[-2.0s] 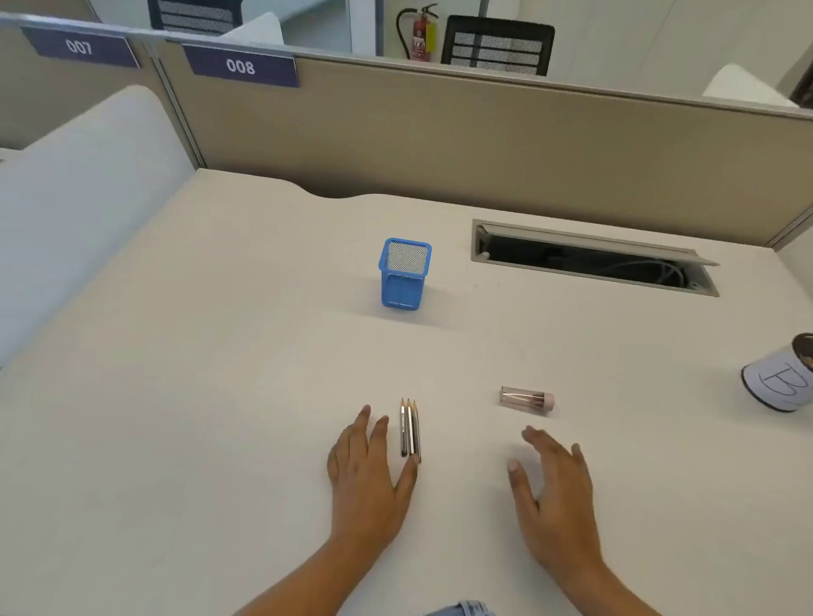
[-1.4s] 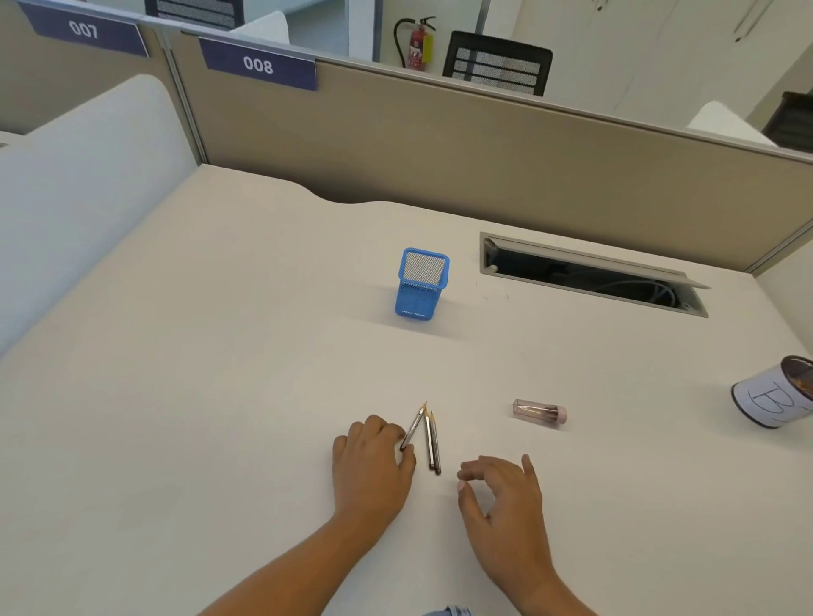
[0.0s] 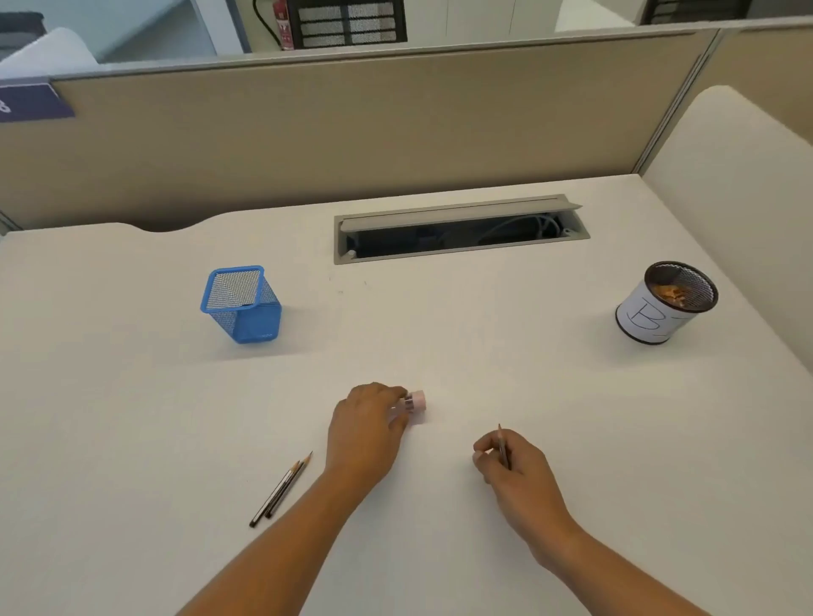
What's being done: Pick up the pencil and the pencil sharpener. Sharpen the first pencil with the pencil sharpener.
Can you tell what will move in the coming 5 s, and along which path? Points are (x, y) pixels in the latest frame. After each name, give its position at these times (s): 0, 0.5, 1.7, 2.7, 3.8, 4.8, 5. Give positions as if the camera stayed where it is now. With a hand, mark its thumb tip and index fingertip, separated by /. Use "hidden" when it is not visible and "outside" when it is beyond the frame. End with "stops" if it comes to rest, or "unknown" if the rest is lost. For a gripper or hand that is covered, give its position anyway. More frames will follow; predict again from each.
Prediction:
pink and clear pencil sharpener: (406, 403) (385, 493) (317, 529) (324, 532) (329, 524) (314, 524) (326, 527)
short black and silver pencil: (503, 448) (455, 488) (383, 538) (371, 531) (404, 508) hidden hidden
left hand: (404, 410)/(405, 393) (371, 486)/(389, 506) (294, 551)/(331, 519) (317, 543)/(335, 512) (327, 542)/(332, 517) (310, 535)/(320, 510) (313, 540)/(332, 507)
right hand: (480, 456)/(475, 457) (399, 502)/(388, 464) (378, 556)/(358, 545) (364, 532)/(381, 556) (391, 514)/(386, 513) (339, 527)/(378, 552) (331, 522)/(376, 566)

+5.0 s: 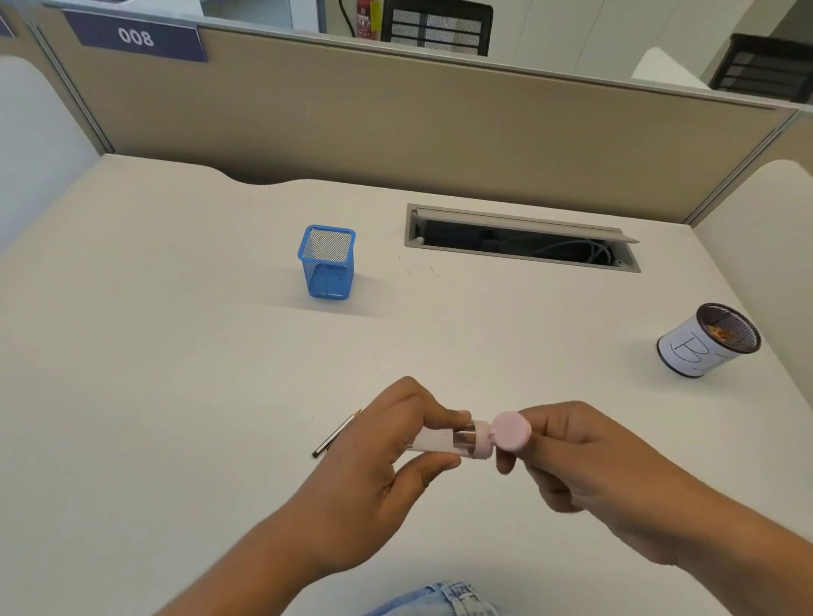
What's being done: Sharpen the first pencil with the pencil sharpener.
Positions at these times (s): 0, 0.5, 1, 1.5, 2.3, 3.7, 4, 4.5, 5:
pink and clear pencil sharpener: (453, 439) (447, 428) (454, 435) (459, 438) (443, 424) (414, 424) (413, 429) (409, 429) (362, 452)
short black and silver pencil: hidden (504, 429) (507, 423) (511, 425) (518, 428) (478, 394) (473, 394) (462, 396) (468, 401)
left hand: (457, 441)/(468, 421) (457, 436)/(466, 416) (463, 447)/(481, 416) (454, 445)/(476, 414) (447, 435)/(465, 401) (424, 435)/(430, 414) (424, 436)/(428, 418) (420, 433)/(418, 415) (369, 465)/(367, 440)
right hand: (494, 420)/(504, 473) (503, 430)/(512, 450) (505, 426)/(499, 433) (481, 429)/(506, 469) (483, 425)/(494, 441) (482, 397)/(479, 403) (473, 393)/(473, 396) (466, 394)/(475, 387) (400, 429)/(392, 418)

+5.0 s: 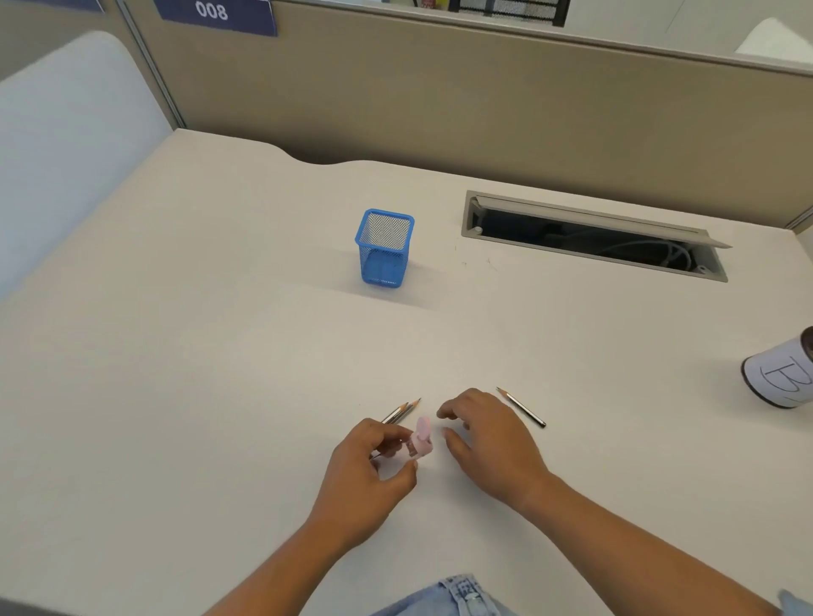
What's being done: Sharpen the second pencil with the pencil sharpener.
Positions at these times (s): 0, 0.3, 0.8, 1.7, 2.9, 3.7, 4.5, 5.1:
pink and clear pencil sharpener: (409, 448) (389, 457) (370, 470) (396, 475) (462, 439) (494, 443) (499, 443) (495, 436)
short black and silver pencil: (405, 413) (405, 413) (379, 426) (423, 432) (585, 467) (562, 458) hidden hidden
left hand: (415, 462)/(416, 438) (402, 466)/(399, 440) (385, 479)/(383, 452) (411, 482)/(409, 457) (472, 453)/(482, 425) (507, 450)/(515, 423) (505, 450)/(512, 430) (503, 441)/(511, 424)
right hand: (447, 428)/(440, 416) (423, 426)/(412, 424) (404, 418)/(394, 410) (450, 425)/(441, 421) (538, 458)/(538, 453) (540, 422)/(549, 475) (530, 438)/(543, 479) (534, 425)/(552, 476)

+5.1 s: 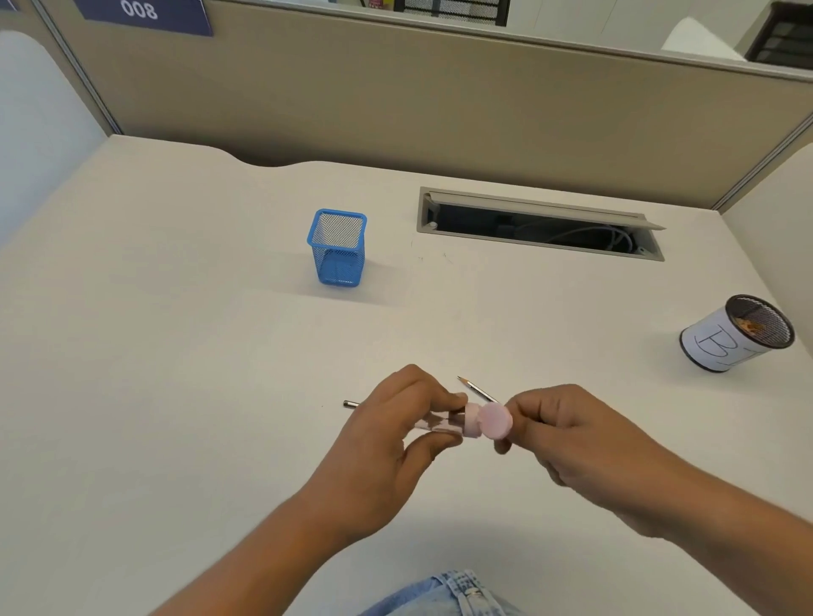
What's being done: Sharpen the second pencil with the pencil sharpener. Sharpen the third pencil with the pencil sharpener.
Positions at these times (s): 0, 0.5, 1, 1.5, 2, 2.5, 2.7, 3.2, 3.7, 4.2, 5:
pink and clear pencil sharpener: (447, 420) (455, 426) (445, 423) (444, 418) (466, 421) (449, 419) (448, 423) (451, 422) (461, 441) (406, 408) (392, 405)
short black and silver pencil: hidden hidden (498, 425) (510, 414) (510, 414) (511, 415) (507, 417) (505, 418) (503, 419) (501, 419) (462, 397)
left hand: (456, 425)/(462, 407) (461, 430)/(467, 411) (464, 433)/(457, 410) (461, 431)/(453, 410) (463, 429)/(465, 410) (470, 430)/(461, 400) (468, 437)/(470, 399) (465, 435)/(478, 399) (459, 442)/(468, 418) (418, 416)/(423, 393) (401, 411)/(409, 386)
right hand: (482, 406)/(502, 452) (487, 415)/(530, 452) (503, 428)/(510, 437) (500, 414)/(508, 425) (492, 423)/(540, 450) (502, 415)/(500, 422) (508, 417)/(496, 404) (485, 420)/(511, 454) (484, 448)/(535, 461) (492, 410)/(483, 439) (465, 395)/(442, 401)

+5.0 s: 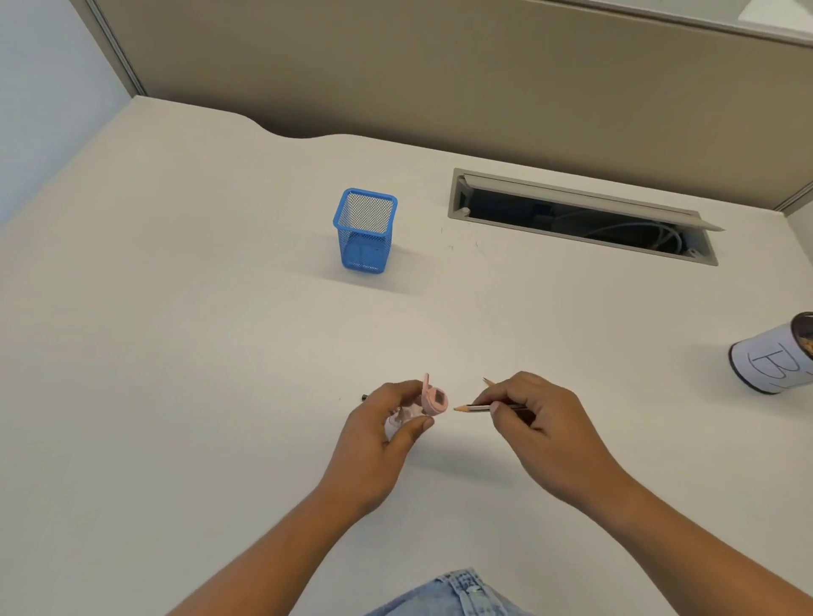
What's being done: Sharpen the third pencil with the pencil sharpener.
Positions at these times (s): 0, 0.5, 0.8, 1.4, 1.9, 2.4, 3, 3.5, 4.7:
pink and clear pencil sharpener: (415, 409) (437, 427) (462, 448) (460, 449) (486, 456) (469, 436) (474, 443) (490, 463) (464, 438)
short black and silver pencil: (493, 408) (525, 430) (539, 469) (579, 488) hidden hidden hidden (524, 498) (513, 464)
left hand: (425, 415)/(436, 390) (457, 440)/(463, 407) (484, 469)/(491, 429) (482, 467)/(494, 427) (484, 462)/(510, 420) (488, 449)/(504, 412) (489, 467)/(495, 435) (465, 441)/(471, 442) (456, 431)/(450, 428)
right hand: (496, 405)/(471, 410) (513, 420)/(496, 406) (537, 441)/(528, 434) (535, 453)/(523, 450) (522, 464)/(565, 517) (531, 427)/(548, 467) (528, 434)/(535, 438) (508, 449)/(547, 507) (511, 431)/(531, 499)

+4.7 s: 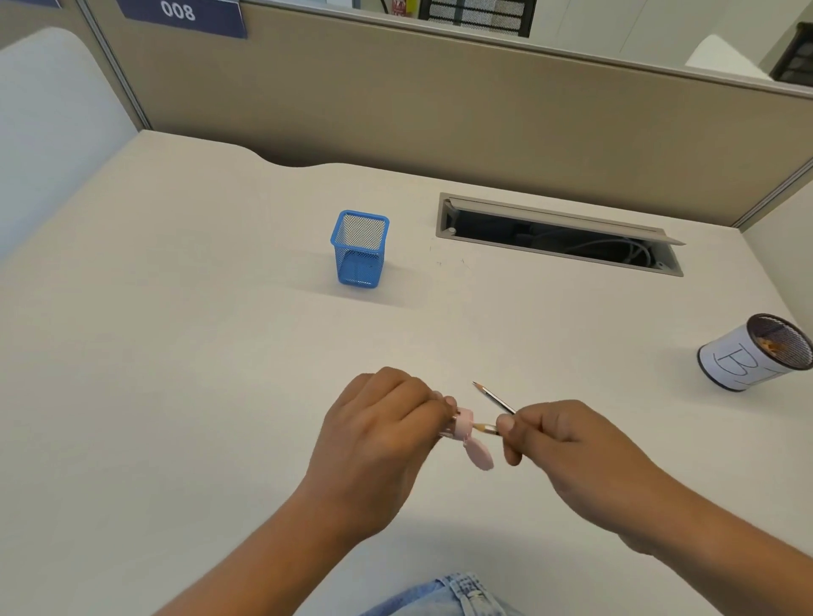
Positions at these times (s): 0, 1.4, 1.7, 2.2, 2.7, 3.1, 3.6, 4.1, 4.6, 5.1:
pink and clear pencil sharpener: (455, 423) (414, 425) (408, 427) (355, 456) (351, 443) (409, 416) (466, 437) (474, 432) (471, 425) (474, 439)
short black and silver pencil: (495, 429) (490, 397) (491, 401) stops
short black and silver pencil: hidden (383, 400) (383, 400) (381, 410) (394, 392) (499, 405) (570, 439) (546, 430) (544, 419) hidden
left hand: (448, 416)/(442, 415) (429, 432)/(431, 411) (424, 436)/(425, 413) (369, 464)/(373, 448) (367, 450)/(369, 430) (411, 432)/(422, 409) (484, 453)/(492, 418) (495, 442)/(506, 420) (491, 434)/(493, 412) (490, 446)/(488, 420)
right hand: (496, 414)/(516, 472) (493, 404)/(495, 407) (487, 407)/(488, 402) (396, 409)/(389, 396) (408, 410)/(402, 402) (509, 411)/(497, 405) (537, 442)/(530, 428) (546, 420)/(551, 437) (542, 421)/(530, 429) (507, 434)/(540, 478)

